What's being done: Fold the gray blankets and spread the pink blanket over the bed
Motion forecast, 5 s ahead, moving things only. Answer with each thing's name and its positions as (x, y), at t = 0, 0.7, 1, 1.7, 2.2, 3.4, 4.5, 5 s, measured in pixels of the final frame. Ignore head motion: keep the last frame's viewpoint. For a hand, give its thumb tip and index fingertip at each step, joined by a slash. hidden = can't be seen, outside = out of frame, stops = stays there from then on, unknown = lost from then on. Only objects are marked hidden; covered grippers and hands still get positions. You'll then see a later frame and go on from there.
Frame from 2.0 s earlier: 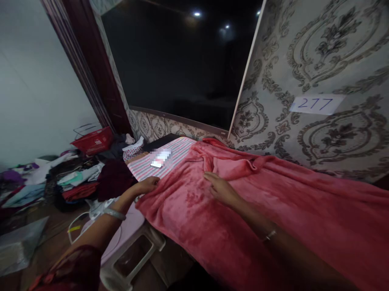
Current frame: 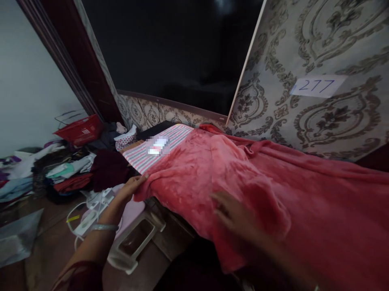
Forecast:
pink fleece blanket: (286, 206) (292, 220) (298, 225) (290, 216) (287, 203) (299, 211) (273, 190) (256, 178)
right hand: (219, 207)/(212, 193) (195, 232)/(189, 205) (210, 219)/(198, 210) (197, 239)/(185, 233) (218, 213)/(207, 207) (205, 205)/(196, 200) (243, 141)/(240, 142) (239, 121)/(237, 119)

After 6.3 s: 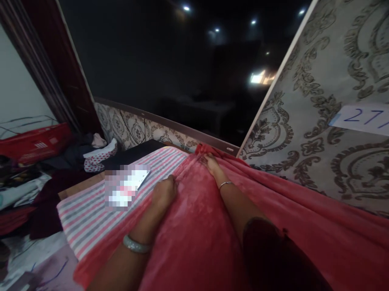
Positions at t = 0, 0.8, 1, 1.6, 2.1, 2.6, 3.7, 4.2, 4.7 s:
pink fleece blanket: (286, 226) (289, 240) (294, 257) outside outside outside outside outside outside
left hand: (176, 182)/(173, 183) (168, 191)/(166, 189) (137, 234)/(137, 233) (85, 269)/(87, 265) outside/(101, 276) outside unknown
right hand: (203, 154)/(205, 153) (183, 188)/(184, 176) (184, 195)/(183, 183) (222, 285)/(211, 248) outside outside outside outside unknown

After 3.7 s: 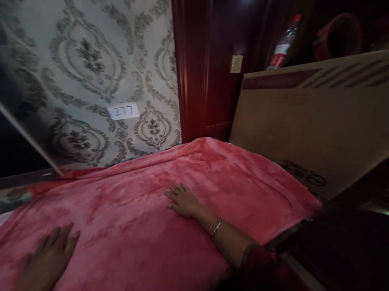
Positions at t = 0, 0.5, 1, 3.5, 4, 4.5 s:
pink fleece blanket: (146, 214) (155, 205) (167, 195) (175, 187) (161, 203) (158, 200)
right hand: (167, 206)/(164, 194) (191, 187)/(186, 182) (287, 175)/(291, 172) (311, 172)/(306, 169) (325, 171)/(326, 167) (331, 187)/(342, 177)

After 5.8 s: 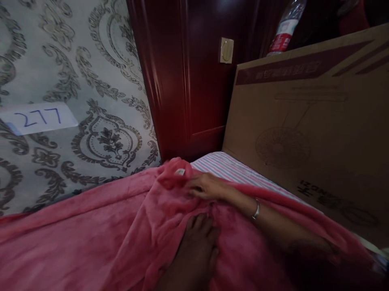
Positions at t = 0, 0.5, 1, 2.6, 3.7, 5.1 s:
pink fleece blanket: (122, 234) (119, 239) (128, 227) (153, 218) (151, 220) outside
left hand: (218, 251)/(225, 233) (192, 220)/(196, 209) (197, 217)/(201, 212) (200, 217)/(204, 212) (200, 218)/(206, 214) (72, 286)/(83, 258)
right hand: (193, 184)/(189, 183) (193, 194)/(191, 192) (221, 141)/(224, 140) (287, 183)/(283, 186) (343, 217)/(336, 209) outside/(156, 277)

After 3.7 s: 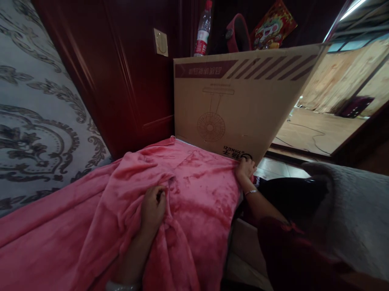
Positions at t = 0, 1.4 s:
pink fleece blanket: (112, 218) outside
left hand: (162, 193)/(166, 190) outside
right hand: (241, 163)/(239, 161) (156, 263)/(129, 249)

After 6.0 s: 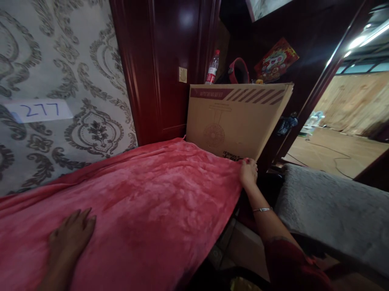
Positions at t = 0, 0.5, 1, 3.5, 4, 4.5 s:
pink fleece blanket: (115, 214) (113, 210) (129, 203) (134, 186) (134, 186) (138, 184)
left hand: (88, 214)/(88, 210) (93, 217)/(88, 210) (120, 200)/(112, 192) (171, 190)/(172, 180) (172, 190)/(173, 179) (172, 187)/(174, 178)
right hand: (244, 166)/(239, 161) (187, 189)/(183, 180) (193, 178)/(188, 175) (192, 149)/(194, 150) (196, 147)/(195, 147) (190, 154)/(189, 151)

